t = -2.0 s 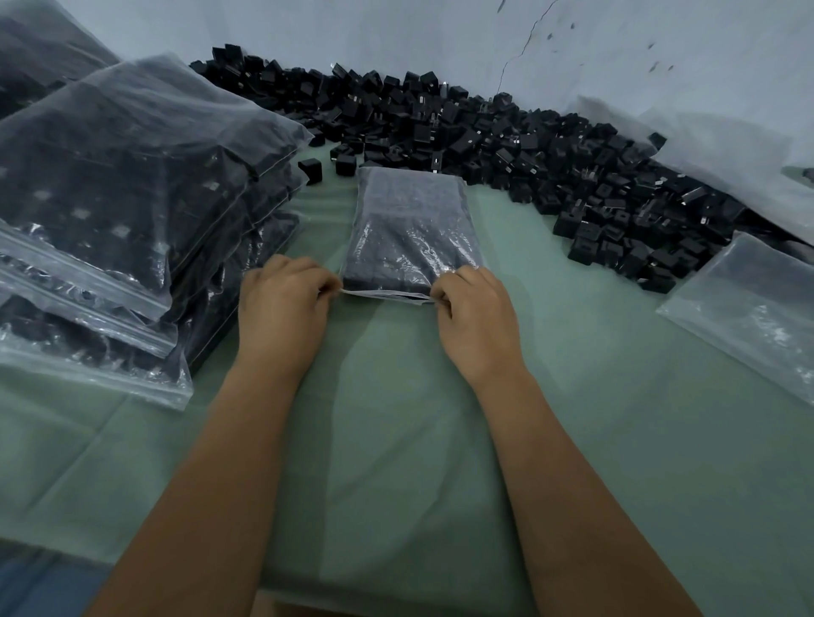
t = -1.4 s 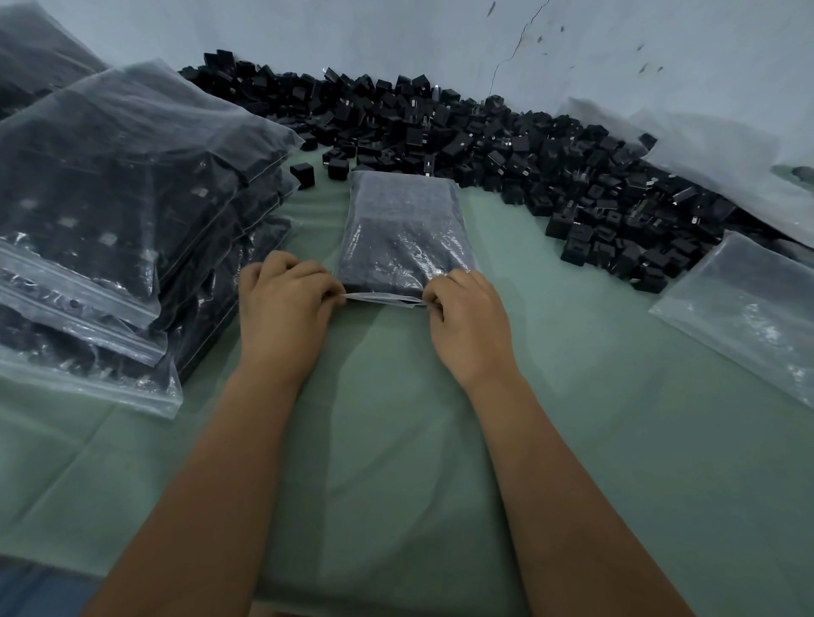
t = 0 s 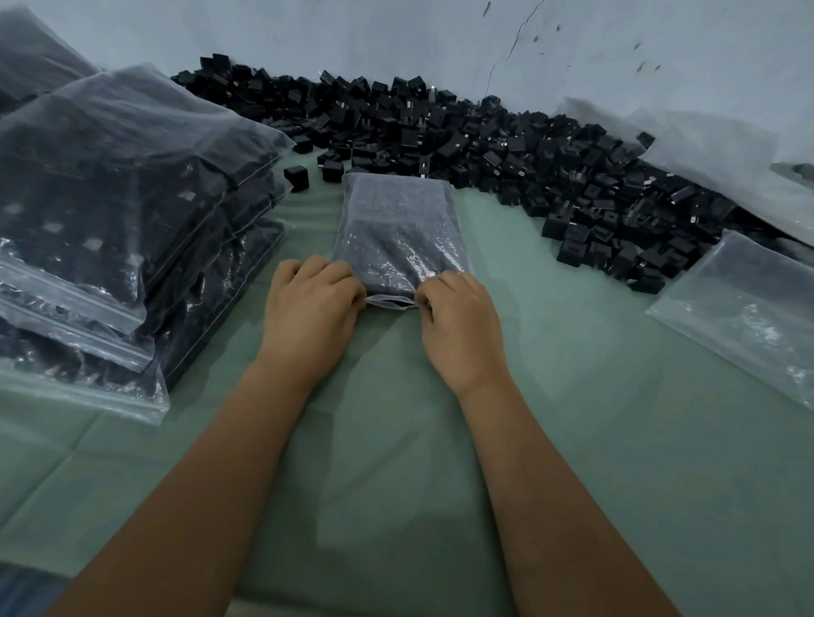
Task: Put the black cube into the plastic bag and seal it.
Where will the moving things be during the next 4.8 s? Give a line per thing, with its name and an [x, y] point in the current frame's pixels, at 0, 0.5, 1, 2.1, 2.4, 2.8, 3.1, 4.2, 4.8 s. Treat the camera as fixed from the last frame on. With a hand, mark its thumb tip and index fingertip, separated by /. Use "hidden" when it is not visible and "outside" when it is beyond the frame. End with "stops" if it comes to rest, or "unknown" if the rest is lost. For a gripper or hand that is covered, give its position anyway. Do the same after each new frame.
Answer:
filled zip bag of black cubes: [401, 239] [400, 238] [399, 239] [400, 236] [400, 236] [404, 239] [406, 233] hidden outside
left hand: [352, 297]/[351, 301] [369, 299]/[363, 303] [377, 302]/[369, 305] [380, 304]/[384, 308] [376, 305]/[390, 305] [353, 291]/[362, 297] [341, 281]/[343, 284] unknown
right hand: [440, 311]/[426, 307] [437, 309]/[426, 307] [439, 306]/[425, 304] [434, 308]/[421, 305] [436, 305]/[424, 307] [466, 295]/[465, 300] [486, 288]/[491, 291] unknown

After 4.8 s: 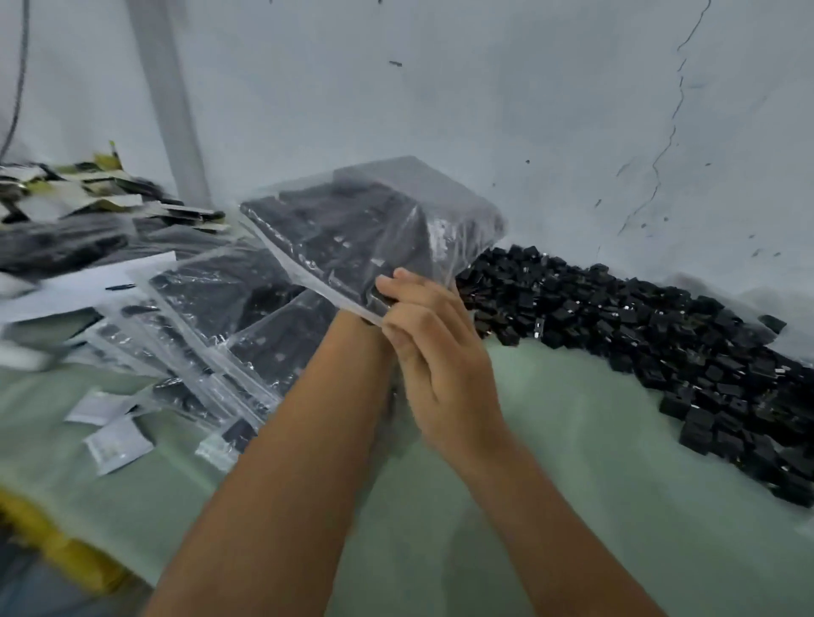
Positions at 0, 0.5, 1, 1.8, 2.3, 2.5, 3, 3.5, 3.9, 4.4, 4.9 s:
filled zip bag of black cubes: [371, 232] [287, 269] [379, 265] stops
clear plastic zip bag: outside outside outside outside [569, 558] [539, 539] [527, 487] [549, 457] [522, 422] [541, 415] [544, 414]
black cube plug adapter: [781, 483] [781, 483] [781, 483] [781, 483] [781, 483] [781, 483] [781, 483] [754, 478] [723, 464] [603, 465] [567, 459]
right hand: [392, 317]/[382, 321] [270, 343]/[263, 343] [526, 409]/[520, 389] [694, 526]/[690, 553] [542, 416]/[534, 388] [525, 426]/[524, 400] [551, 458]/[551, 419] [753, 485]/[771, 465] [699, 471]/[740, 445] [580, 476]/[594, 442] [560, 467]/[576, 448]

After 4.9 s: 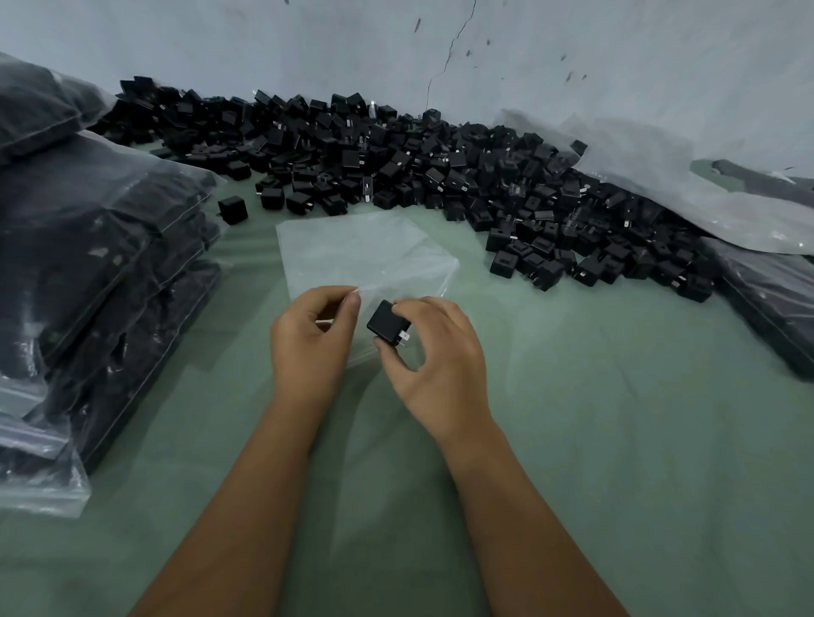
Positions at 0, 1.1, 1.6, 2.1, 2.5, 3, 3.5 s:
clear plastic zip bag: [364, 280] [383, 285] [396, 278] [382, 265] [388, 287] [393, 287] [390, 293]
black cube plug adapter: [388, 323] hidden hidden [308, 233] stops
black cube plug adapter: [547, 275] [547, 275] [547, 275] [547, 275] [542, 276] [536, 278] [488, 289]
left hand: [352, 296]/[360, 291] [399, 327]/[422, 298] [423, 333]/[444, 305] [397, 319]/[410, 286] [387, 345]/[396, 318] [384, 335]/[393, 324] [385, 325]/[383, 339]
right hand: [384, 333]/[397, 308] [409, 368]/[404, 373] unknown

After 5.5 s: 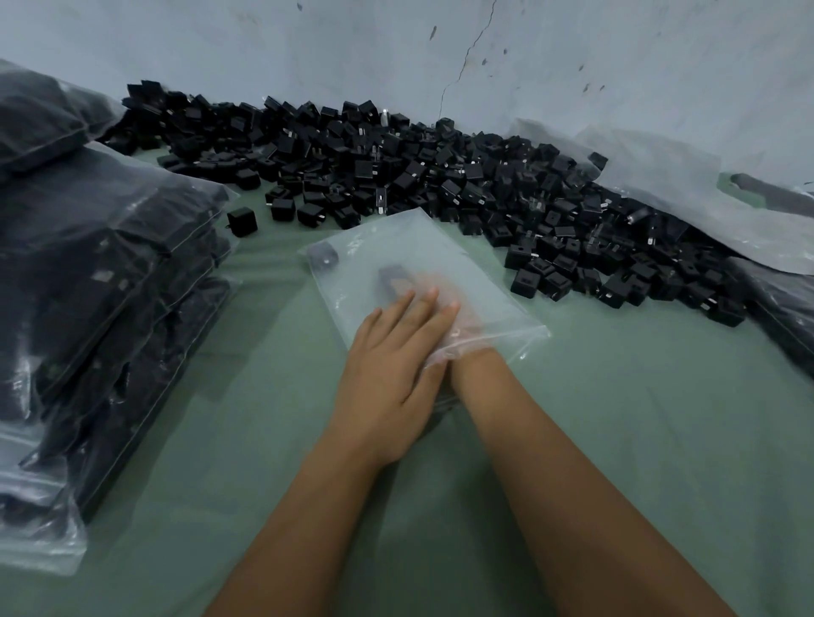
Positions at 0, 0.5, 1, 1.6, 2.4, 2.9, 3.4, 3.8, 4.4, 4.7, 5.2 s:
clear plastic zip bag: [417, 295] [400, 286] [391, 285] [390, 301] [386, 298] [386, 300] [403, 295] [410, 295] [391, 296] [394, 305] [386, 301]
black cube plug adapter: [555, 285] [555, 285] [555, 285] [545, 285] [428, 338] [431, 344] [400, 297] [377, 277] [343, 245] stops
left hand: [436, 345]/[451, 301] [430, 341]/[447, 298] [401, 322]/[409, 290] [413, 344]/[409, 318] [383, 320]/[400, 303] [387, 318]/[398, 292] [437, 342]/[451, 302] [445, 350]/[460, 306] [406, 325]/[401, 294] [412, 354]/[411, 317] [407, 358]/[408, 326]

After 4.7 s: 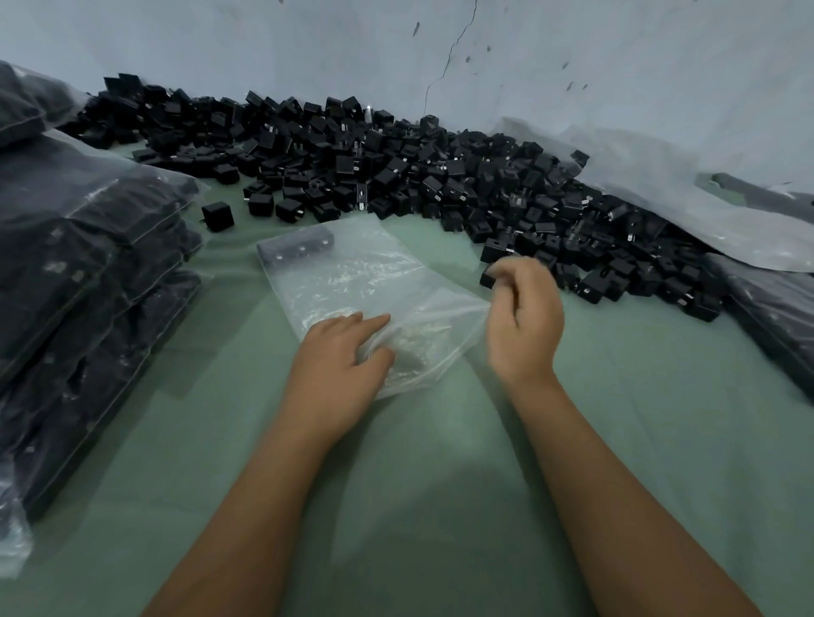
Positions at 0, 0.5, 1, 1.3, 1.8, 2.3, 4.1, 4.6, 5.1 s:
black cube plug adapter: [490, 277] [493, 278] [497, 280] [501, 307] [412, 360] [402, 362] hidden hidden [327, 234]
left hand: [385, 349]/[387, 313] [382, 354]/[385, 322] [376, 347]/[382, 325] [370, 327]/[366, 361] [371, 329]/[392, 327] [368, 325]/[375, 359] [403, 338]/[420, 301] [406, 342]/[425, 305] [397, 336]/[402, 283]
right hand: [508, 284]/[489, 268] [484, 289]/[489, 277] [495, 287]/[505, 265] [494, 315]/[505, 287] [438, 324]/[444, 365] [438, 365]/[418, 369] unknown

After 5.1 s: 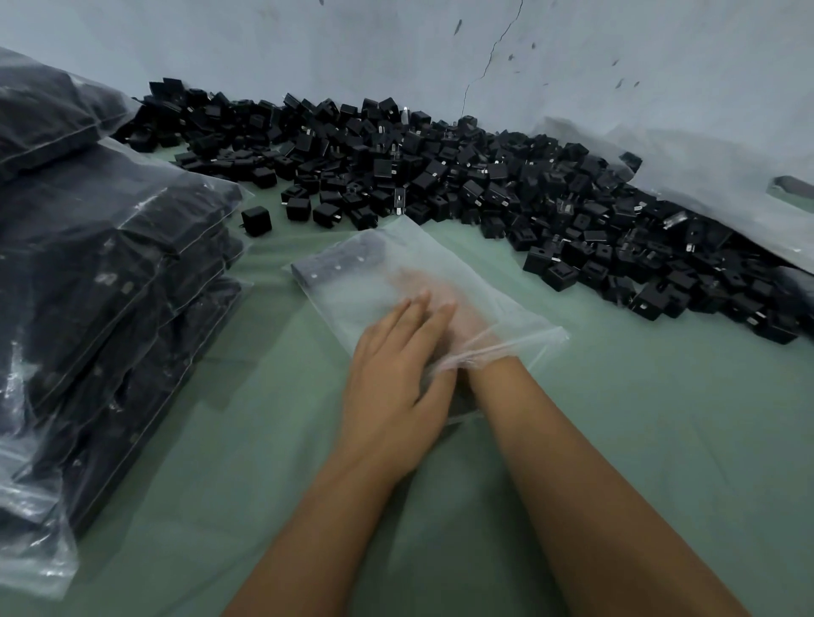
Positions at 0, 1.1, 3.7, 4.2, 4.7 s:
clear plastic zip bag: [417, 305] [437, 343] [430, 317] stops
black cube plug adapter: [373, 246] [373, 246] [404, 250] [397, 251] [389, 252]
left hand: [446, 356]/[450, 298] [452, 374]/[450, 324] [481, 372]/[479, 375] [482, 372]/[480, 382] [478, 371]/[470, 385]

